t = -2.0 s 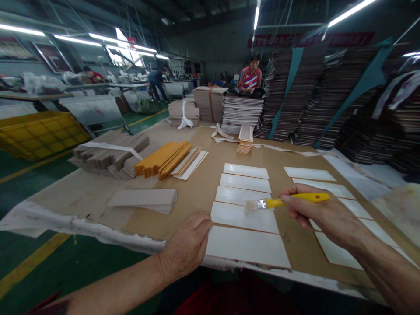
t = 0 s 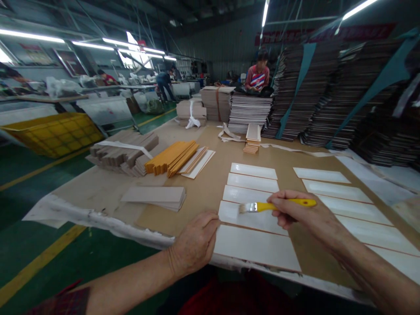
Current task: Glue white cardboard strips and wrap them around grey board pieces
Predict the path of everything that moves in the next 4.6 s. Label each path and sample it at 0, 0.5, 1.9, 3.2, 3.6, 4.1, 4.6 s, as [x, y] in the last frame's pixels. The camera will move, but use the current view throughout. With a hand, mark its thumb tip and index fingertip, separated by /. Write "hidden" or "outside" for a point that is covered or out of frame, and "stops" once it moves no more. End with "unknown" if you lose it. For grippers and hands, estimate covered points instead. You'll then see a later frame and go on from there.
yellow-handled glue brush: [274, 206] [265, 206] [293, 213] [267, 241] [260, 242] [287, 235] [288, 238]
left hand: [212, 231]/[223, 227] [213, 232]/[223, 227] [212, 229]/[223, 226] [212, 252]/[220, 251] stops
right hand: [269, 198]/[270, 205] [258, 200]/[261, 206] [289, 205]/[295, 218] [262, 230]/[263, 247] [257, 233]/[257, 248] [290, 232]/[285, 231] [294, 229]/[287, 238]

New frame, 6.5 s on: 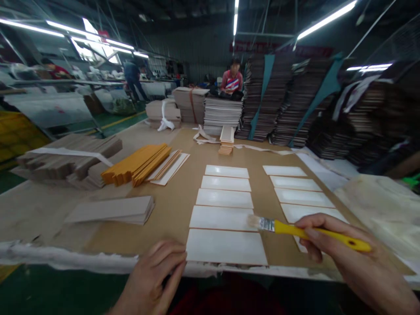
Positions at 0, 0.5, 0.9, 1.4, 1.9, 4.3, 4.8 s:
yellow-handled glue brush: [301, 232] [298, 162] [293, 163] [293, 160] [300, 163] [315, 159] [309, 169]
right hand: [304, 228]/[297, 230] [300, 154]/[299, 158] [292, 155]/[292, 158] [291, 154]/[292, 157] [296, 156]/[297, 158] [313, 156]/[317, 158] [307, 160]/[309, 164]

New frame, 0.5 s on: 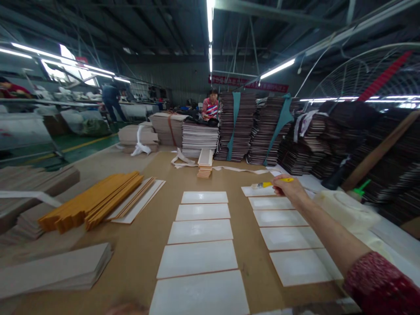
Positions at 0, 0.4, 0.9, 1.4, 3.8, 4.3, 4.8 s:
yellow-handled glue brush: [272, 183] [268, 183] [268, 181] [274, 183] [286, 179] [282, 189] [274, 195]
right hand: [272, 175]/[272, 179] [266, 176]/[267, 178] [266, 175]/[266, 178] [270, 177]/[271, 179] [284, 176]/[288, 177] [279, 181]/[281, 185] [271, 188]/[273, 192]

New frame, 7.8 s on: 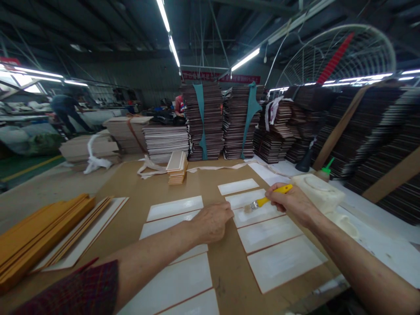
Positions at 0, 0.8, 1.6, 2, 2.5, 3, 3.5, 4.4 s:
yellow-handled glue brush: [268, 199] [288, 200] [257, 206] [258, 208] [283, 201] [290, 213] [249, 289] outside
left hand: [220, 226]/[235, 223] [222, 237]/[235, 236] [223, 239]/[236, 236] [223, 239]/[238, 235] [221, 239]/[239, 236] [218, 241]/[234, 237] outside outside
right hand: [267, 194]/[268, 196] [287, 197]/[287, 199] [257, 204]/[257, 206] [258, 204]/[259, 207] [281, 200]/[280, 201] [290, 207]/[291, 210] [248, 289]/[249, 280] outside

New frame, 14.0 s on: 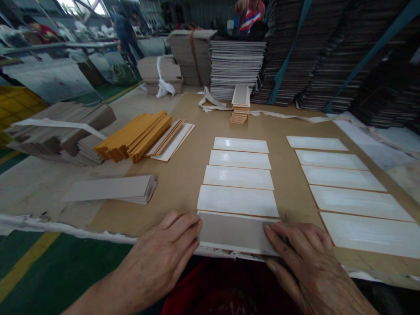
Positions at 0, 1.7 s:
white cardboard strip with orange backing: [238, 235] [258, 82]
grey board piece: [238, 234] [260, 85]
left hand: [193, 237]/[205, 229] [196, 204]/[187, 177]
right hand: [273, 256]/[266, 232] [286, 89]/[277, 93]

